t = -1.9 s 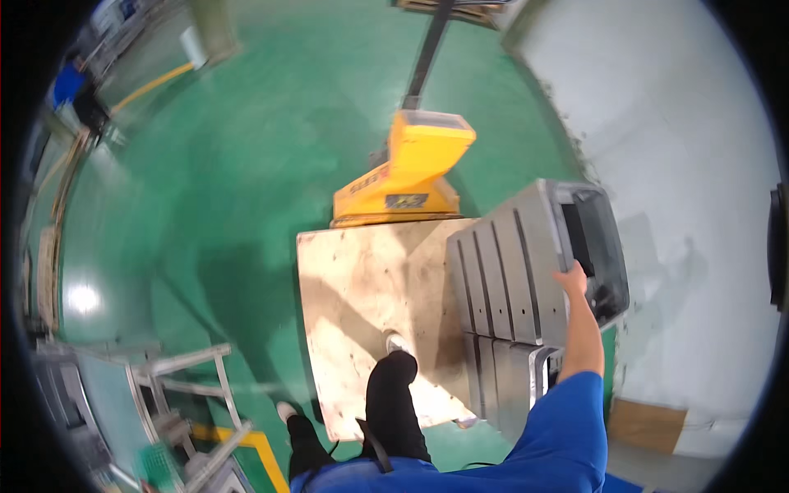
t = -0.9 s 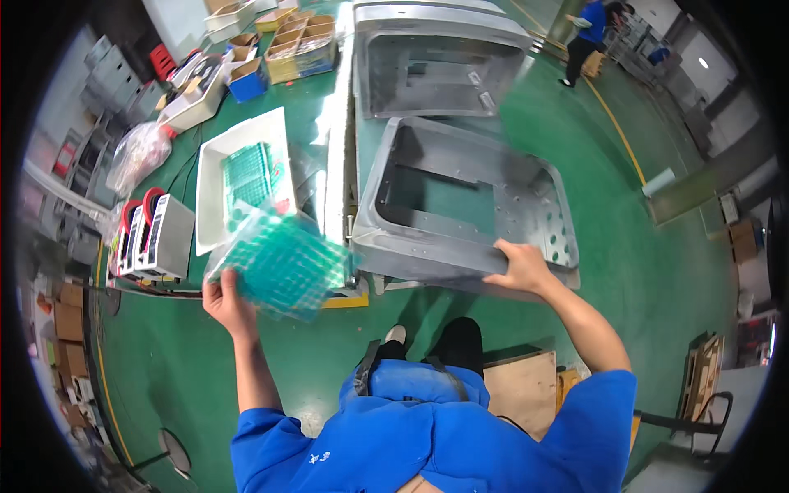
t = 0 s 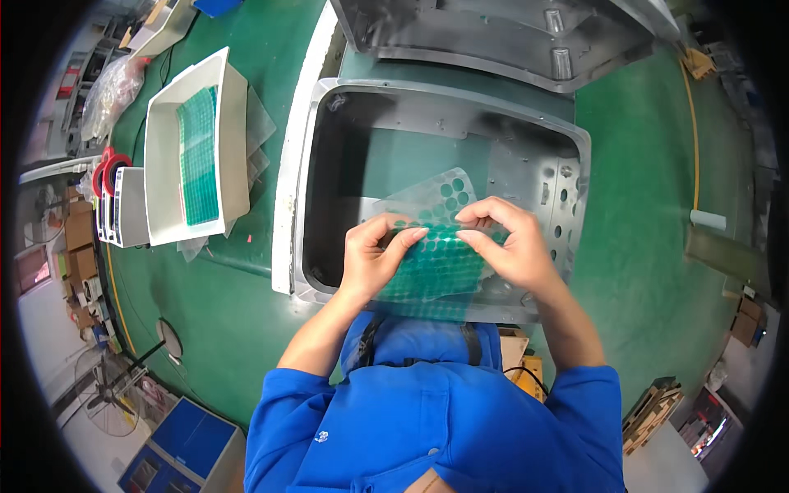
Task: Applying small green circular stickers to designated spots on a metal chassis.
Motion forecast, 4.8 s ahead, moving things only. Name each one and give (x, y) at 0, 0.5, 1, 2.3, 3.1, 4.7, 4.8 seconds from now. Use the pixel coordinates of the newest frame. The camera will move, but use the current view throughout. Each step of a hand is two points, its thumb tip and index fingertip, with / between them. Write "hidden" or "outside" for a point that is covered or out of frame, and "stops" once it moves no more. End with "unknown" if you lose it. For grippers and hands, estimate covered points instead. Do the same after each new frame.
sheets of green dot stickers: (432, 256) (419, 246) (422, 255) stops
left hand: (421, 232)/(412, 229) (403, 208)/(388, 220) (418, 226)/(402, 231) (417, 218)/(402, 225) (406, 215)/(400, 214) (401, 200)/(395, 203) (401, 200)/(395, 203)
right hand: (466, 236)/(466, 223) (448, 182)/(449, 178) (452, 135)/(454, 131) (449, 133)/(452, 129) (474, 222)/(471, 213) (509, 187)/(509, 186) (508, 186)/(509, 186)

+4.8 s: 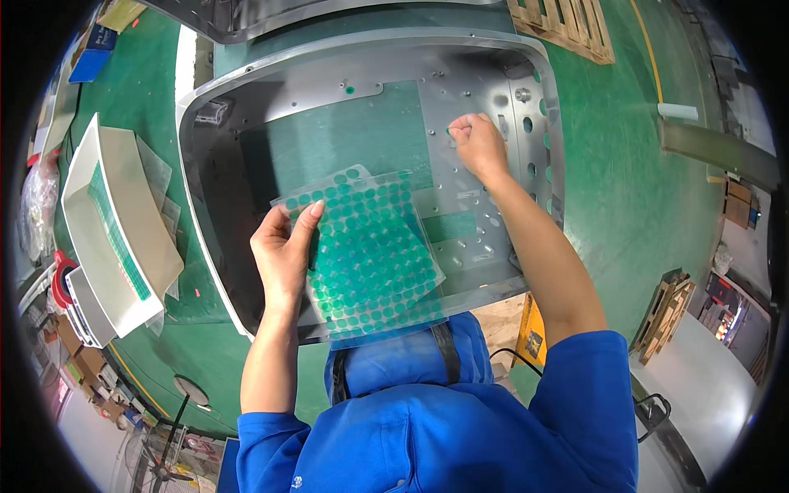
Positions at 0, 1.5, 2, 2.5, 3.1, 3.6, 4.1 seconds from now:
sheets of green dot stickers: (367, 255) (347, 370) (357, 371) (358, 366) stops
left hand: (317, 204)/(314, 209) (300, 345)/(292, 349) (312, 361)/(303, 362) (312, 358)/(302, 357) (312, 357)/(300, 354) (313, 354)/(302, 351) (315, 357)/(308, 361)
right hand: (455, 132)/(456, 130) (381, 294)/(372, 287) (385, 187)/(384, 183) (383, 186)/(383, 183) (381, 187)/(383, 184) (381, 187)/(380, 183) (369, 183)/(376, 171)

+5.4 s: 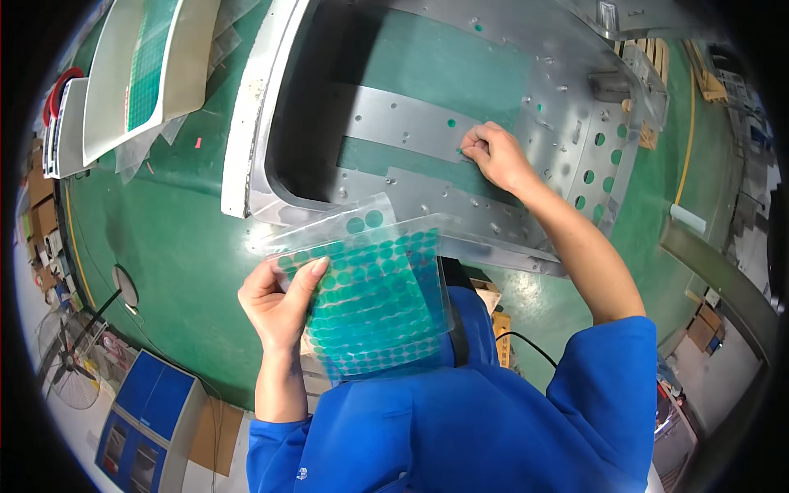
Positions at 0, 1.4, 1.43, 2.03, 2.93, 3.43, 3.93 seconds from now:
sheets of green dot stickers: (367, 296) (388, 289) (388, 289) (388, 293) (364, 329) (323, 317) (332, 315)
left hand: (321, 262)/(309, 258) (336, 256)/(323, 252) (336, 256)/(323, 252) (334, 263)/(322, 262) (343, 299)/(335, 295) (265, 299)/(262, 310) (276, 299)/(273, 305)
right hand: (469, 153)/(469, 150) (464, 151)/(465, 149) (464, 151)/(464, 149) (461, 146)/(469, 132) (376, 285)/(372, 283) (412, 176)/(412, 174) (405, 178)/(405, 179)

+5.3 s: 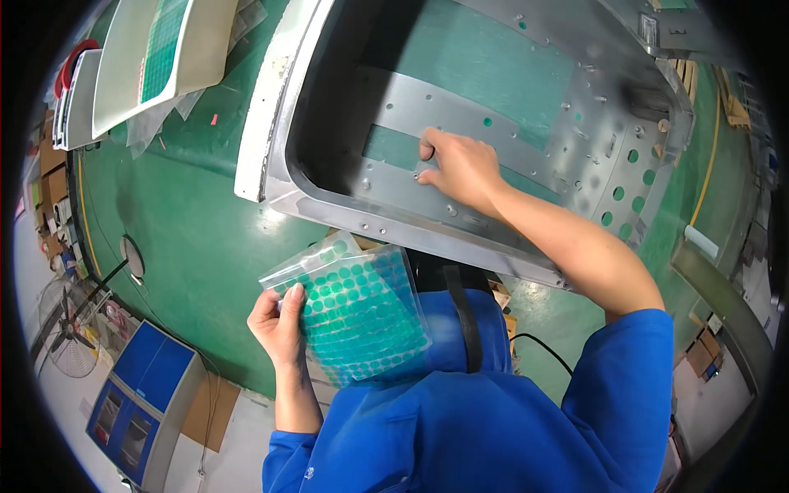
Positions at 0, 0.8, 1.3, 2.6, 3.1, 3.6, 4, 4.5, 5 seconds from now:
gray metal chassis: (478, 113) (478, 113) (478, 113) (478, 113) (478, 113) (478, 113) (478, 113) (478, 113) (525, 140)
sheets of green dot stickers: (357, 311) (353, 279) (368, 229) (237, 250) (238, 252) (239, 252) (240, 253) (240, 261) (228, 197)
left hand: (296, 290)/(291, 289) (304, 236)/(301, 223) (319, 183)/(319, 174) (170, 240)/(175, 240) (167, 238)/(174, 239) (167, 242)/(171, 238) (168, 241)/(173, 241) (163, 251)/(170, 248) (147, 187)/(156, 178)
right hand: (428, 174)/(429, 156) (344, 214)/(332, 195) (360, 154)/(359, 137) (390, 32)/(391, 34) (386, 30)/(389, 29) (386, 30)/(387, 28) (395, 32)/(395, 27) (394, 64)/(384, 46) (484, 287)/(500, 284)

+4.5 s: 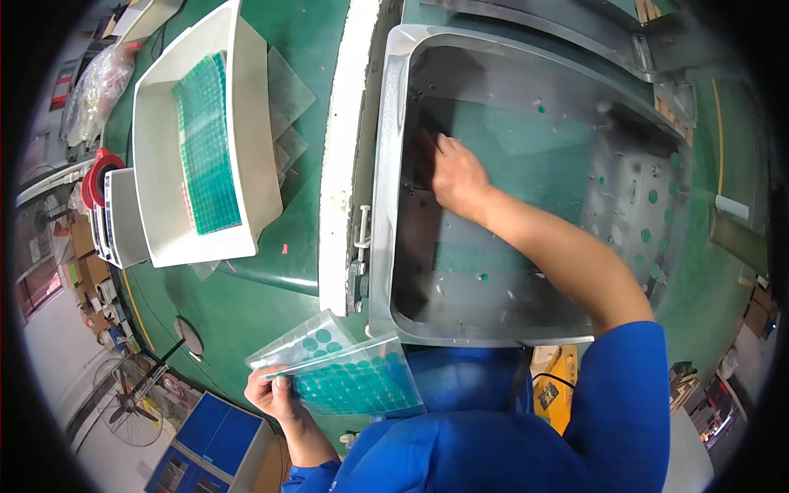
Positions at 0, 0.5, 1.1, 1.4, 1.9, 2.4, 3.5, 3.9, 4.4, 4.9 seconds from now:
gray metal chassis: (524, 191) (576, 253) (621, 110) (558, 209) (543, 197) stops
sheets of green dot stickers: (348, 372) (333, 331) (218, 43) (386, 96) (612, 308) (536, 329) (546, 262) (538, 280) (554, 344) (545, 339)
small green round sticker: hidden hidden hidden hidden hidden (550, 235) (537, 101) (534, 103) (546, 97) (546, 97)
left hand: (277, 376)/(279, 370) (252, 332)/(258, 323) (248, 20)/(289, 11) (303, 110)/(314, 101) (572, 275)/(564, 272) (533, 245)/(526, 242) (510, 202)/(503, 202) (502, 223)/(493, 223) (529, 305)/(527, 300) (533, 299)/(526, 295)
right hand: (437, 174)/(424, 158) (545, 368)/(557, 355) (715, 193)/(702, 169) (669, 177)/(648, 173) (666, 281)/(688, 221) (568, 236)/(565, 222) (546, 97)/(545, 100) (542, 95)/(548, 89) (561, 292)/(551, 279) (557, 289)/(559, 283)

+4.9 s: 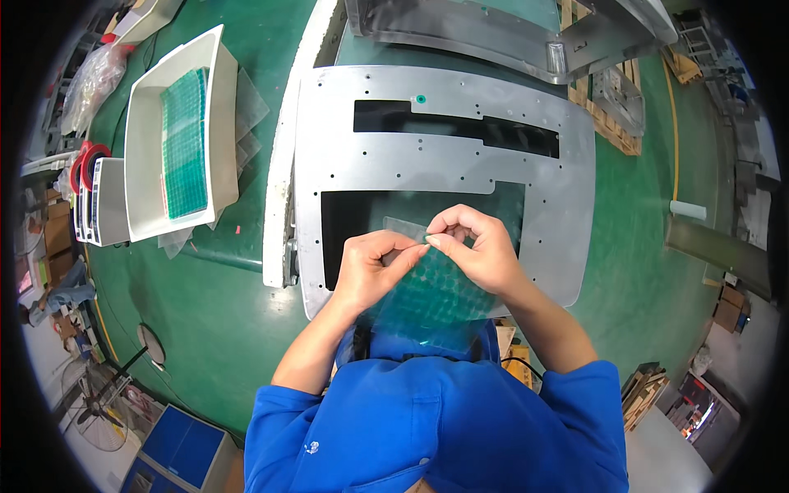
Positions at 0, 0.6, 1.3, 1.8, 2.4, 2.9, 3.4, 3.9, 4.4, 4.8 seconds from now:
sheets of green dot stickers: (432, 286) (435, 277) (436, 269) (401, 270) (400, 301) (402, 293) (402, 286) stops
small green round sticker: (427, 238) (477, 155) stops
small green round sticker: hidden hidden hidden hidden hidden hidden (440, 235) (463, 179) stops
left hand: (418, 252)/(413, 250) (423, 235)/(417, 236) (422, 231)/(417, 230) (378, 238)/(372, 235) (384, 259)/(368, 269) (389, 249)/(377, 254) (384, 241)/(376, 247) (381, 235)/(369, 246) (382, 234)/(367, 246) (379, 236)/(361, 251)
right hand: (435, 241)/(437, 236) (487, 156)/(487, 156) (481, 156)/(485, 153) (449, 255)/(451, 235) (443, 256)/(441, 249) (450, 245)/(451, 240) (451, 237)/(453, 231) (475, 179)/(475, 178) (471, 175)/(473, 176) (468, 177)/(475, 173)

